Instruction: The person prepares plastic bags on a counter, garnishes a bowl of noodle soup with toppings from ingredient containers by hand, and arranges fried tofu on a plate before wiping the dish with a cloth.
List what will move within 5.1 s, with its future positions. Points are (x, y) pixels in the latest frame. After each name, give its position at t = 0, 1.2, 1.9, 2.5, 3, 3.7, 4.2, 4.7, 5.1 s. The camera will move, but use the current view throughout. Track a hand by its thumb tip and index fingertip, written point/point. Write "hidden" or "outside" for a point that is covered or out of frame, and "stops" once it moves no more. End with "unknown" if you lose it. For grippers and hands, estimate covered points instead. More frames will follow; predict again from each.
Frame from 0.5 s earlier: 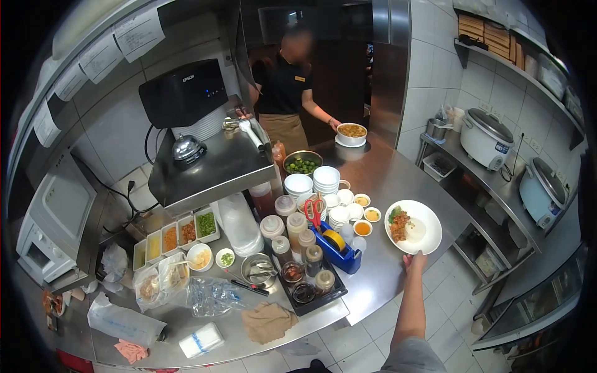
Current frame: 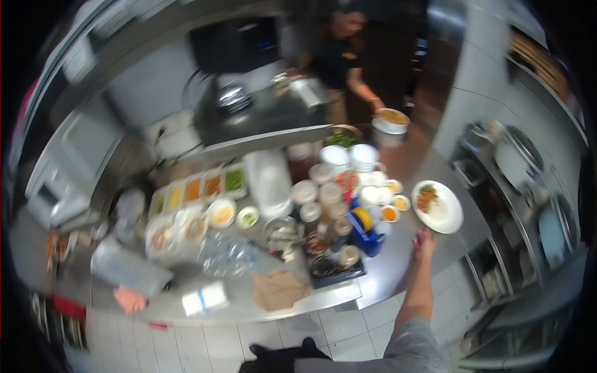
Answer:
small clear plastic bag: (227, 255) (222, 248) (248, 310) (169, 312) outside outside outside hidden hidden
left hand: outside (186, 291)/(184, 296) (217, 321)/(215, 312) (176, 370)/(171, 364) (182, 368)/(175, 356) outside outside unknown
right hand: (429, 232)/(434, 234) (213, 272)/(214, 263) (228, 311)/(230, 305) (203, 334)/(186, 332) (195, 372)/(177, 344) outside outside unknown

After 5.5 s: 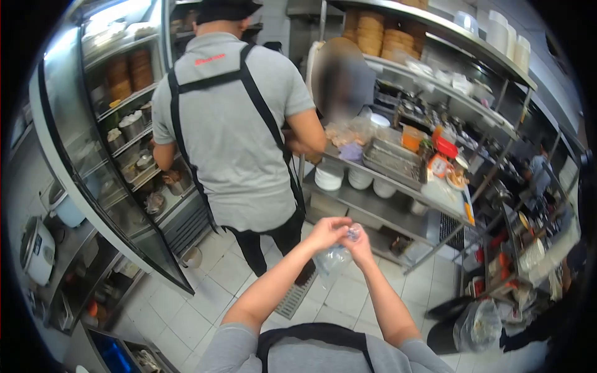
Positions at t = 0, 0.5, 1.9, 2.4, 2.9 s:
small clear plastic bag: (336, 252) (364, 210) hidden hidden hidden
left hand: (347, 228)/(351, 221) (342, 195)/(342, 201) unknown
right hand: (341, 240)/(349, 228) (370, 197)/(372, 196) (291, 348)/(286, 344) unknown

